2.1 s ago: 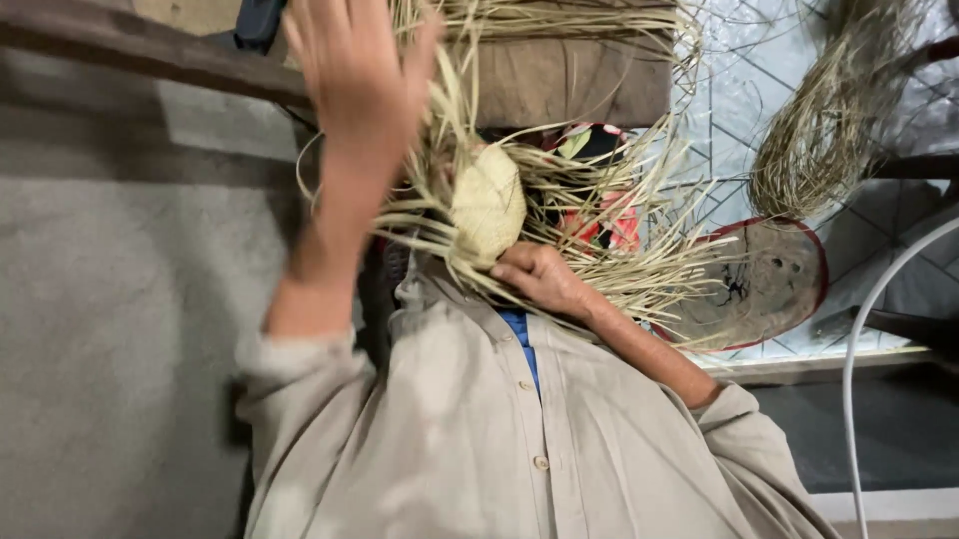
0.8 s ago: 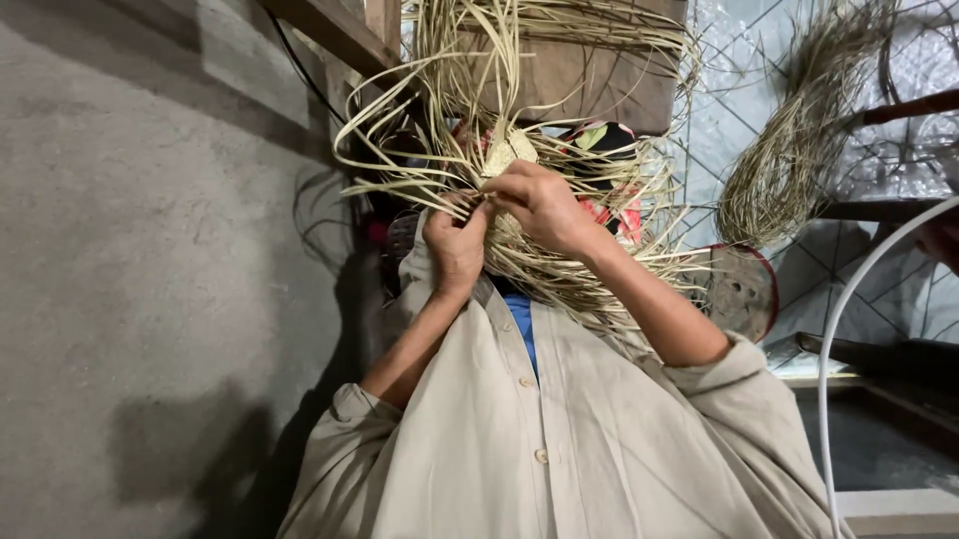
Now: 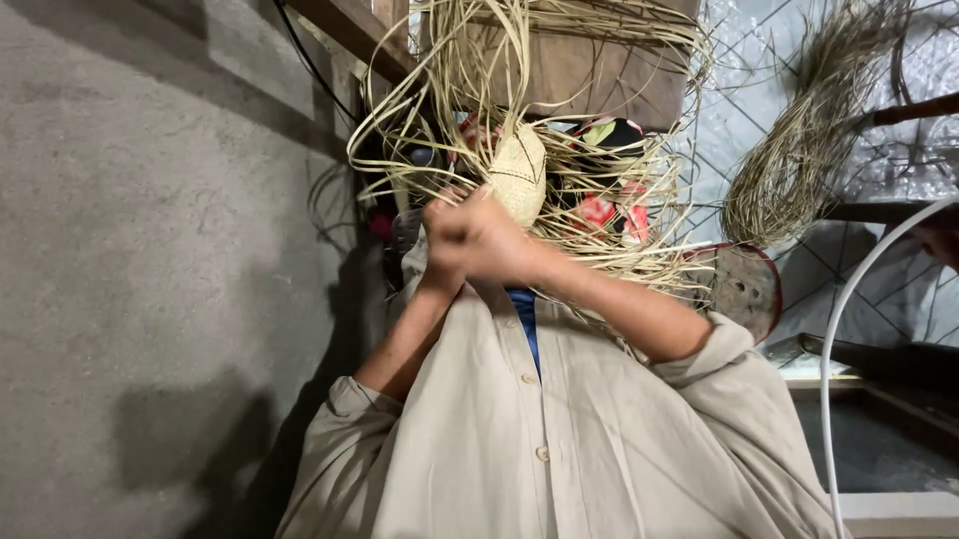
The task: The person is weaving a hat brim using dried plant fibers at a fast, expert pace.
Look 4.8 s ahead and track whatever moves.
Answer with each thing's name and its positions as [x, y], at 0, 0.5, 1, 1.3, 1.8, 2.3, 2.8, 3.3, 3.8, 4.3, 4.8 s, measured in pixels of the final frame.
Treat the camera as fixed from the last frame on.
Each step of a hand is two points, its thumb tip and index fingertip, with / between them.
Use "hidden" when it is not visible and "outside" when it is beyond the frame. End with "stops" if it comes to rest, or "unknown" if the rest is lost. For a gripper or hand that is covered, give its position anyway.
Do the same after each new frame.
left hand: [483, 193]/[476, 200] [473, 231]/[485, 259] [471, 211]/[470, 220] [476, 224]/[476, 225] [482, 229]/[481, 225] [480, 230]/[482, 228] [483, 229]/[483, 226] [483, 230]/[480, 227] [485, 227]/[482, 225] [483, 227]/[481, 225] [488, 234]/[486, 233]
right hand: [431, 259]/[438, 254] [508, 196]/[524, 205] [517, 222]/[519, 232] [515, 221]/[517, 225] [492, 234]/[482, 221] [479, 218]/[478, 214] [475, 207]/[475, 207] [498, 201]/[501, 195] [530, 154]/[533, 158] [523, 154]/[520, 161] [524, 159]/[521, 162]

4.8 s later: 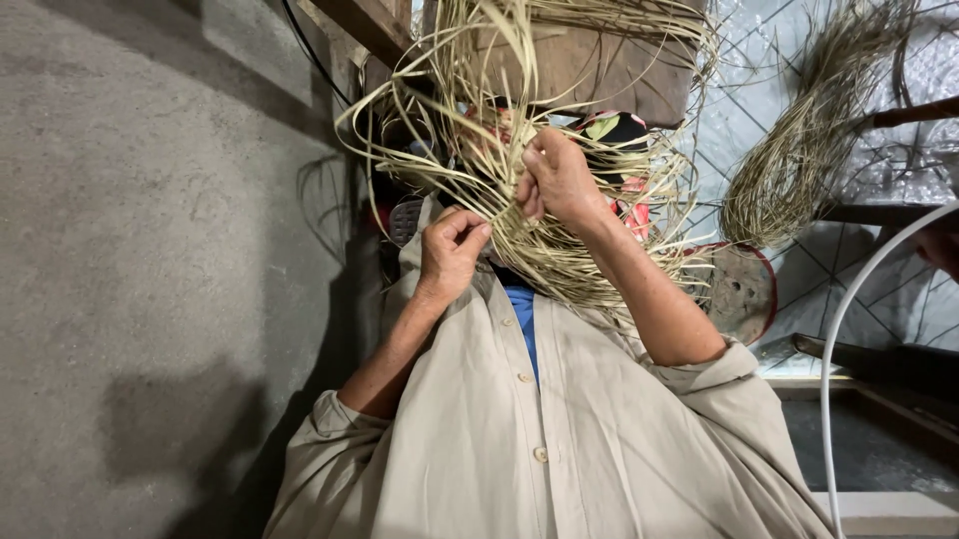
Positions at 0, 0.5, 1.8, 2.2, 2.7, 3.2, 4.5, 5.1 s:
right hand: [526, 152]/[522, 155] [524, 178]/[524, 178] [529, 199]/[512, 208] [567, 224]/[555, 215] [505, 288]/[494, 233] [512, 265]/[520, 251] [476, 210]/[471, 205] [488, 211]/[490, 214]

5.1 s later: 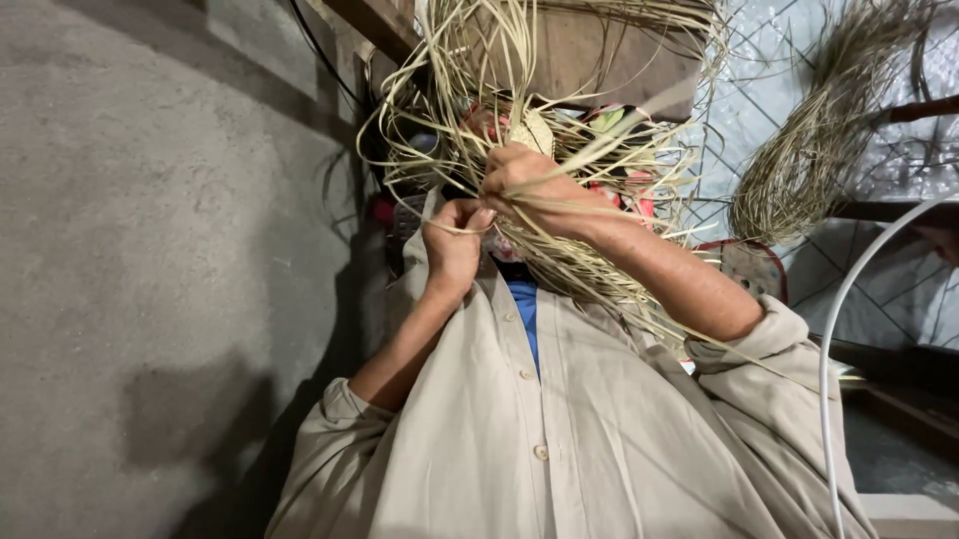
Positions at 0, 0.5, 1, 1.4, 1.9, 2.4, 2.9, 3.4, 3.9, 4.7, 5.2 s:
left hand: [491, 208]/[485, 209] [500, 206]/[498, 215] [489, 199]/[494, 200] [496, 207]/[488, 203] [498, 194]/[499, 197] [506, 201]/[499, 205] [504, 195]/[500, 191] [489, 195]/[489, 197] [518, 197]/[503, 185] [503, 192]/[502, 184] [492, 190]/[486, 186]
right hand: [492, 205]/[494, 208] [488, 206]/[503, 198] [500, 224]/[498, 217] [480, 199]/[481, 194] [506, 205]/[499, 209] [487, 195]/[482, 190] [499, 203]/[498, 204] [497, 193]/[499, 199] [484, 217]/[476, 178] [478, 180]/[482, 179] [509, 206]/[507, 198]

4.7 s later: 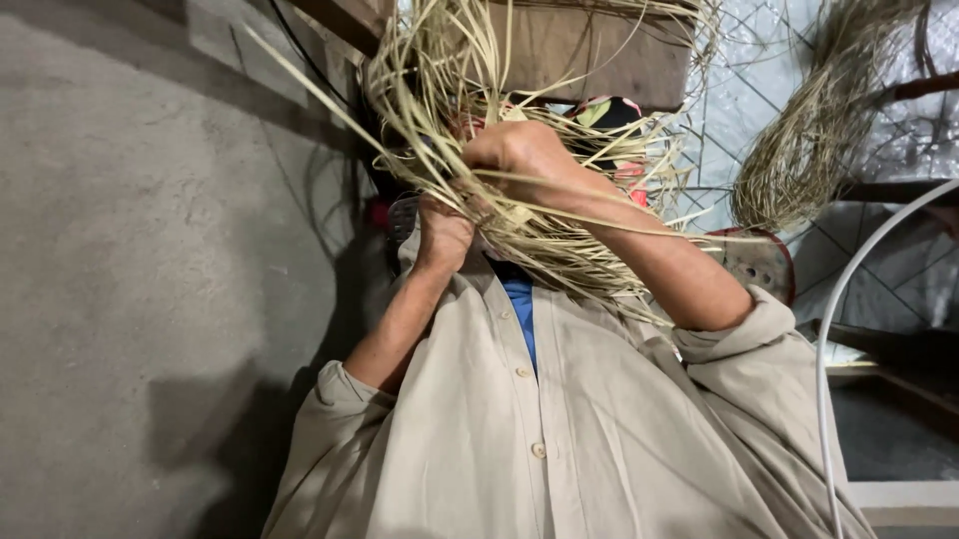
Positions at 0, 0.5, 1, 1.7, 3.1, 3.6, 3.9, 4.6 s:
left hand: [490, 192]/[489, 184] [480, 190]/[475, 186] [480, 181]/[480, 186] [485, 180]/[482, 198] [486, 171]/[478, 163] [481, 182]/[467, 179] [475, 178]/[468, 180] [484, 184]/[472, 195]
right hand: [464, 182]/[468, 180] [496, 206]/[493, 199] [484, 217]/[488, 204] [558, 229]/[566, 221] [510, 227]/[522, 240] [480, 179]/[467, 170] [471, 184]/[471, 175] [453, 223]/[446, 196]

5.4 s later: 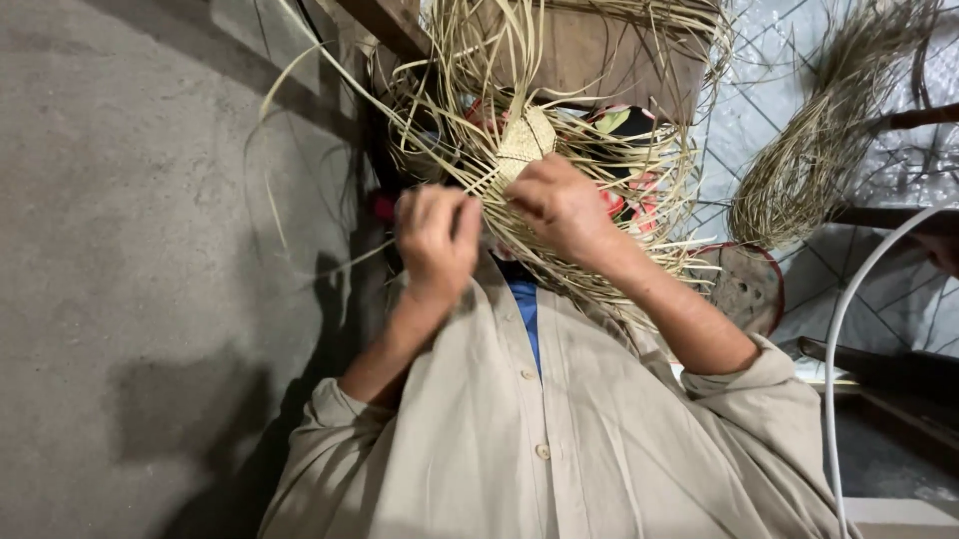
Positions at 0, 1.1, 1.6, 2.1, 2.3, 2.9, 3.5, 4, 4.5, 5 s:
right hand: [512, 203]/[511, 202] [499, 253]/[488, 226] [518, 227]/[504, 153] [469, 212]/[470, 210] [467, 208]/[467, 205] [489, 216]/[486, 214] [480, 201]/[480, 195] [501, 218]/[504, 216] [479, 192]/[488, 195] [499, 204]/[498, 207]

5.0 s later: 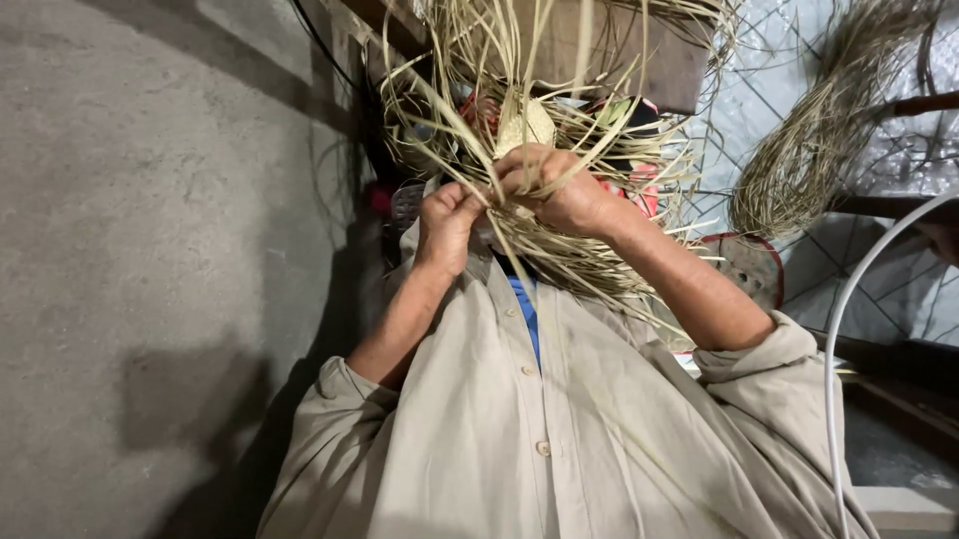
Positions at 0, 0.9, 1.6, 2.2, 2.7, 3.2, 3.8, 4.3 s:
left hand: [489, 188]/[490, 195] [499, 193]/[498, 190] [503, 183]/[504, 194] [486, 191]/[484, 199] [495, 185]/[490, 177] [490, 189]/[482, 196] [485, 175]/[478, 168] [496, 178]/[494, 180]
right hand: [499, 197]/[498, 199] [494, 191]/[491, 191] [506, 195]/[498, 193] [494, 186]/[493, 180] [485, 167]/[486, 178] [481, 178]/[483, 165] [470, 234]/[493, 215] [712, 193]/[793, 167]

